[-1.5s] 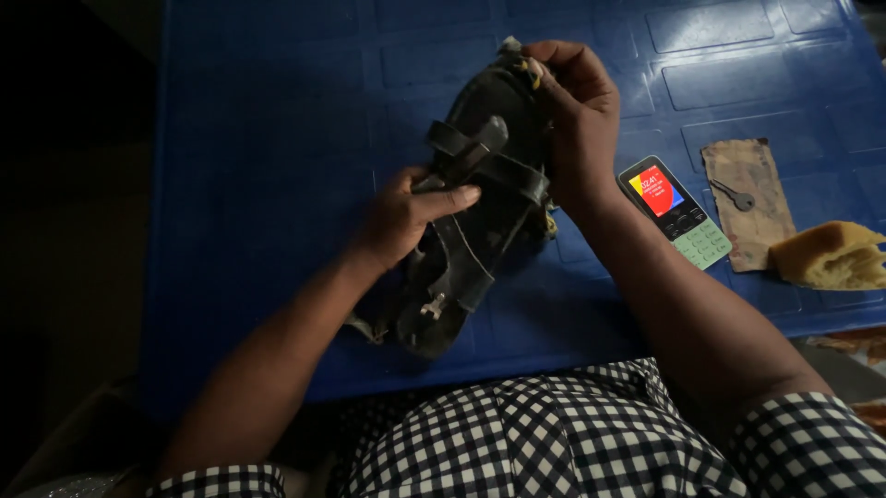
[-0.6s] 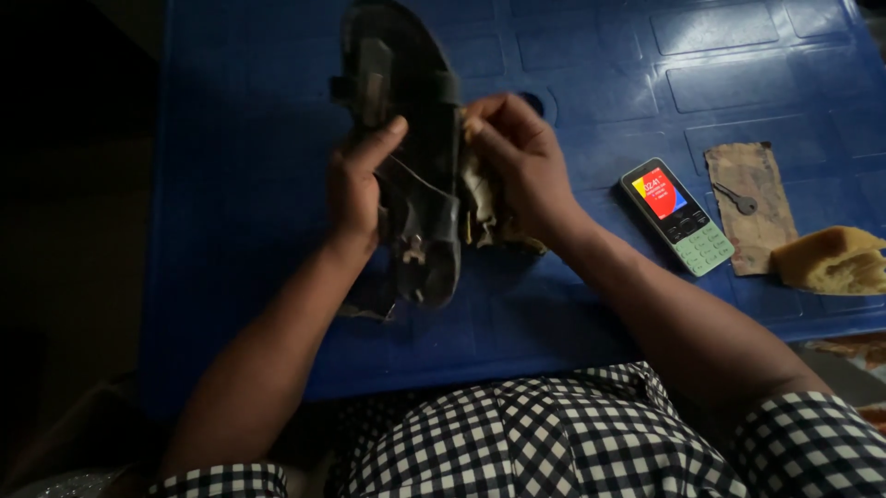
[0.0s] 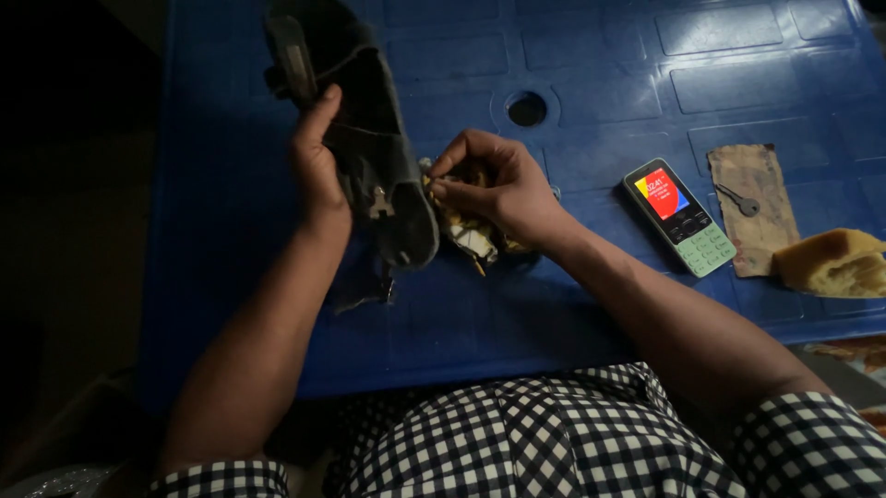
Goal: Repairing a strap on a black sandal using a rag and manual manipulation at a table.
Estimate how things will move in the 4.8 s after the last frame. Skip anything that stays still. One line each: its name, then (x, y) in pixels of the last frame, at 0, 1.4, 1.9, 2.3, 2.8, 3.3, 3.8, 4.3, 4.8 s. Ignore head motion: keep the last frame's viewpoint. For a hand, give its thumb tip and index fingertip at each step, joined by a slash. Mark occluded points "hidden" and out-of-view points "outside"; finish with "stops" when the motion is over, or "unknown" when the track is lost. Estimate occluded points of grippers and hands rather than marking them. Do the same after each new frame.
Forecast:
black leather sandal: (360, 131) (405, 152) (421, 159) (441, 177) (464, 202) (460, 200) (448, 192) (421, 168) (393, 153)
yellow patterned rag: (472, 225) (484, 200) (500, 191) (515, 186) (531, 195) (524, 205) (512, 211) (488, 198) (472, 218)
left hand: (327, 94)/(346, 91) (382, 114)/(412, 112) (402, 124)/(430, 125) (428, 145)/(444, 163) (457, 180)/(451, 198) (451, 175)/(449, 194) (436, 158)/(447, 178) (403, 132)/(426, 136) (371, 115)/(406, 119)
right hand: (438, 184)/(437, 177) (461, 150)/(467, 139) (479, 129)/(486, 118) (506, 104)/(511, 98) (533, 84)/(533, 81) (528, 80)/(517, 90) (517, 96)/(498, 109) (487, 128)/(471, 127) (452, 161)/(451, 150)

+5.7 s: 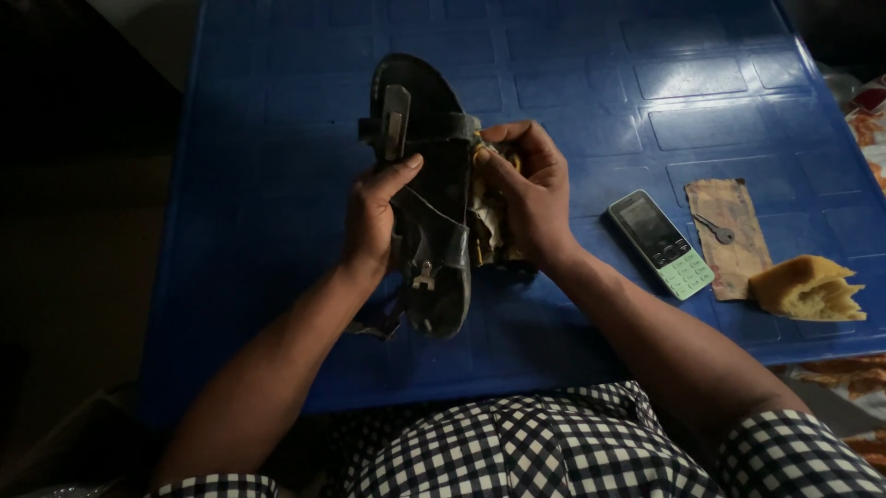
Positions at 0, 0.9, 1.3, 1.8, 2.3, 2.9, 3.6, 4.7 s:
black leather sandal: (428, 195) (452, 218) (454, 219) (449, 215) (422, 192) (391, 177) (425, 197) (454, 220)
yellow patterned rag: (490, 214) (515, 212) (515, 213) (510, 211) (487, 223) (475, 240) (487, 219) (513, 220)
left hand: (412, 158)/(443, 157) (442, 183)/(456, 197) (444, 184)/(458, 201) (439, 178)/(462, 191) (406, 154)/(436, 158) (375, 140)/(408, 142) (409, 154)/(449, 154) (443, 183)/(464, 197)
right hand: (484, 152)/(487, 140) (516, 127)/(516, 122) (520, 127)/(516, 122) (515, 125)/(506, 124) (478, 156)/(477, 150) (447, 192)/(448, 182) (477, 159)/(480, 151) (518, 127)/(516, 128)

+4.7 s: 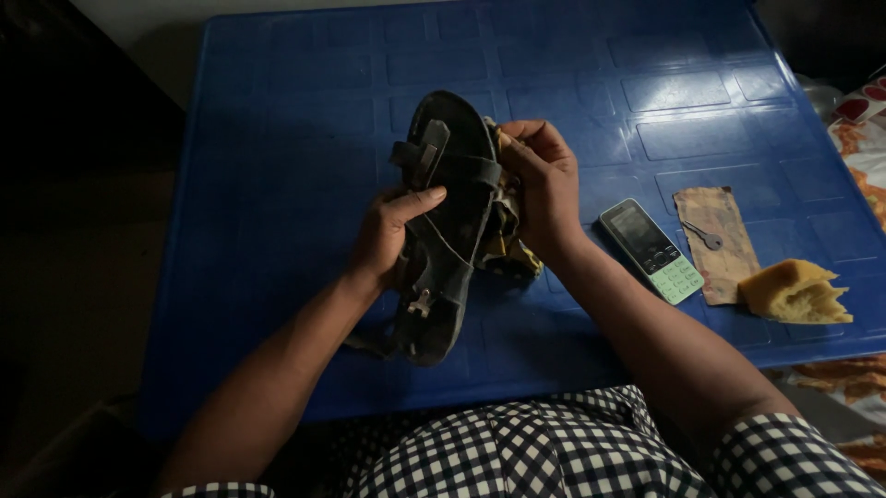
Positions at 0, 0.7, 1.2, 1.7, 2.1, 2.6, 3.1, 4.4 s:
black leather sandal: (447, 227) (453, 239) (451, 236) (438, 217) (415, 200) (388, 184) (382, 187) (446, 233)
yellow patterned rag: (505, 225) (519, 228) (513, 230) (498, 223) (477, 233) (469, 252) (468, 257) (507, 230)
left hand: (436, 191)/(457, 204) (449, 205)/(470, 209) (447, 203)/(470, 212) (425, 181)/(452, 191) (400, 162)/(431, 163) (370, 146)/(402, 147) (365, 147)/(393, 148) (438, 197)/(456, 215)
right hand: (507, 135)/(505, 135) (518, 129)/(511, 129) (518, 131)/(506, 129) (502, 137)/(493, 138) (470, 167)/(474, 167) (441, 199)/(445, 197) (437, 215)/(443, 213) (509, 140)/(506, 141)

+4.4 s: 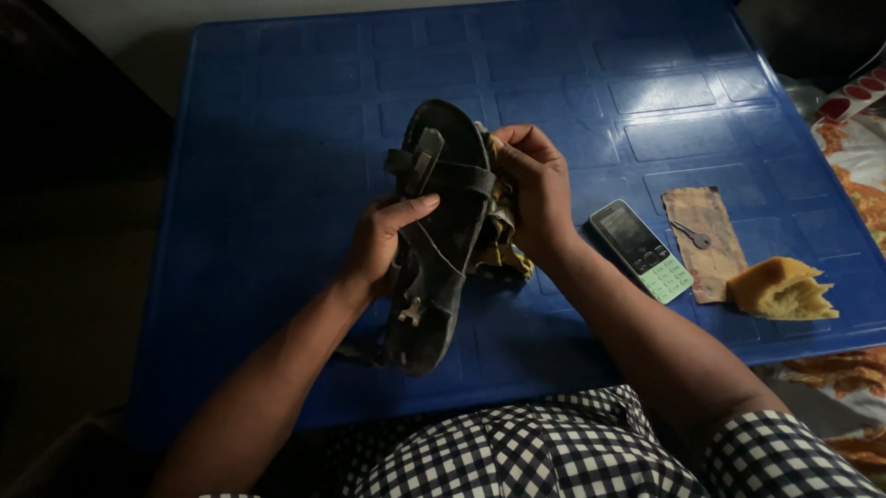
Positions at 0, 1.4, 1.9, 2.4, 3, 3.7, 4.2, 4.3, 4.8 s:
black leather sandal: (439, 235) (389, 184) (392, 187) (399, 191) (414, 190) (422, 192) (438, 193) stops
yellow patterned rag: (500, 231) (487, 266) stops
left hand: (429, 199)/(448, 217) (359, 153)/(380, 151) (360, 155)/(381, 152) (372, 159)/(392, 164) (363, 169)/(385, 164) (409, 186)/(422, 170) (440, 205)/(440, 188) (443, 206)/(445, 188) (450, 213)/(420, 168)
right hand: (500, 141)/(496, 142) (490, 366)/(488, 356) (474, 244)/(475, 226) (464, 201)/(467, 184) (411, 246)/(415, 200) (442, 224)/(431, 195) (461, 185)/(455, 172) (463, 185)/(457, 172) (470, 177)/(459, 168)

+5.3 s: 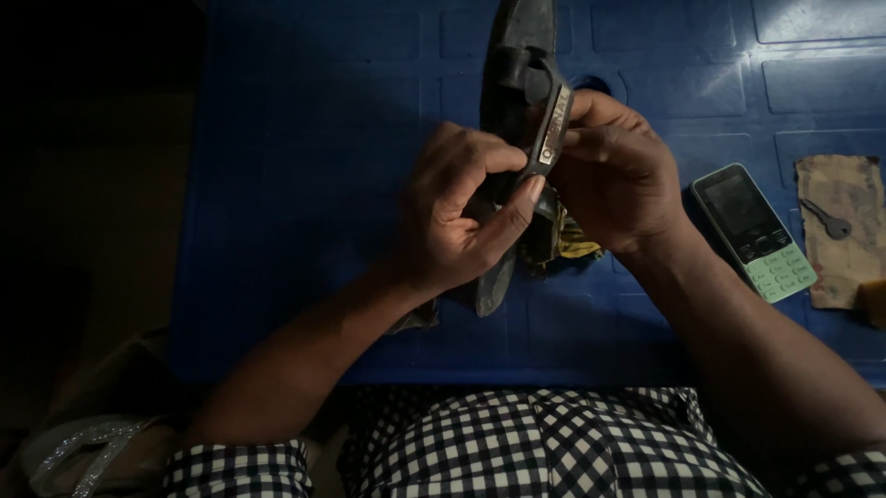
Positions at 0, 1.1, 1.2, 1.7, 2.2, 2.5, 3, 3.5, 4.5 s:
black leather sandal: (521, 151) (520, 154) (521, 154) (503, 159) (494, 170) (493, 177) (495, 181) (504, 181) (505, 181)
left hand: (537, 186)/(525, 169) (507, 149)/(495, 113) (508, 144)/(491, 105) (471, 144)/(476, 67) (469, 136)/(449, 107) (481, 127)/(458, 104) (477, 119)/(462, 103) (490, 153)/(481, 104) (527, 190)/(501, 185)
right hand: (577, 140)/(555, 129) (555, 145)/(548, 131) (551, 148)/(544, 143) (524, 172)/(515, 167) (519, 168)/(510, 170) (525, 159)/(517, 157) (528, 164)/(523, 161) (536, 162)/(533, 142) (549, 159)/(543, 139)

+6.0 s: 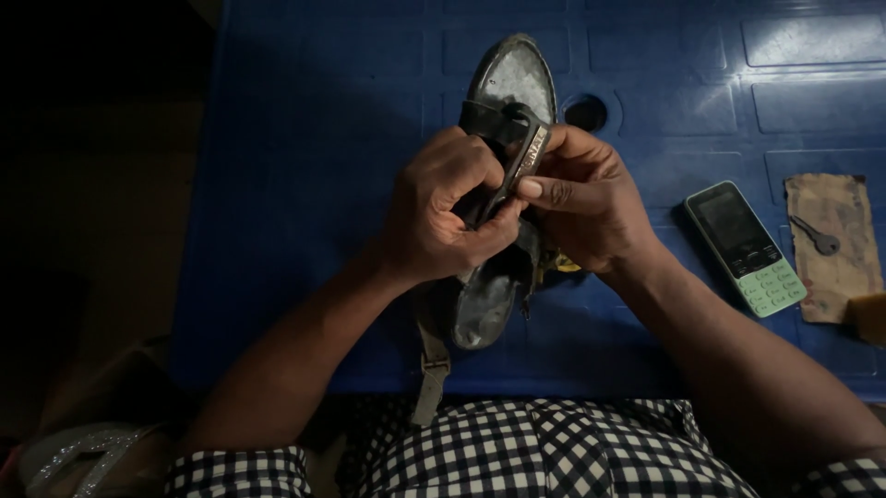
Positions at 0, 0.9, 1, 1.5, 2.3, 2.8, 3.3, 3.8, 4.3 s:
left hand: (515, 204)/(491, 201) (512, 207)/(497, 210) (512, 207)/(498, 210) (513, 211)/(501, 214) (509, 213)/(490, 216) (501, 218)/(481, 221) stops
right hand: (529, 179)/(532, 161) (560, 138)/(529, 163) (571, 129)/(528, 150) (557, 137)/(525, 159) (528, 177)/(528, 173) (528, 178)/(524, 174) (539, 154)/(524, 169) (544, 153)/(520, 171) (530, 169)/(523, 173)

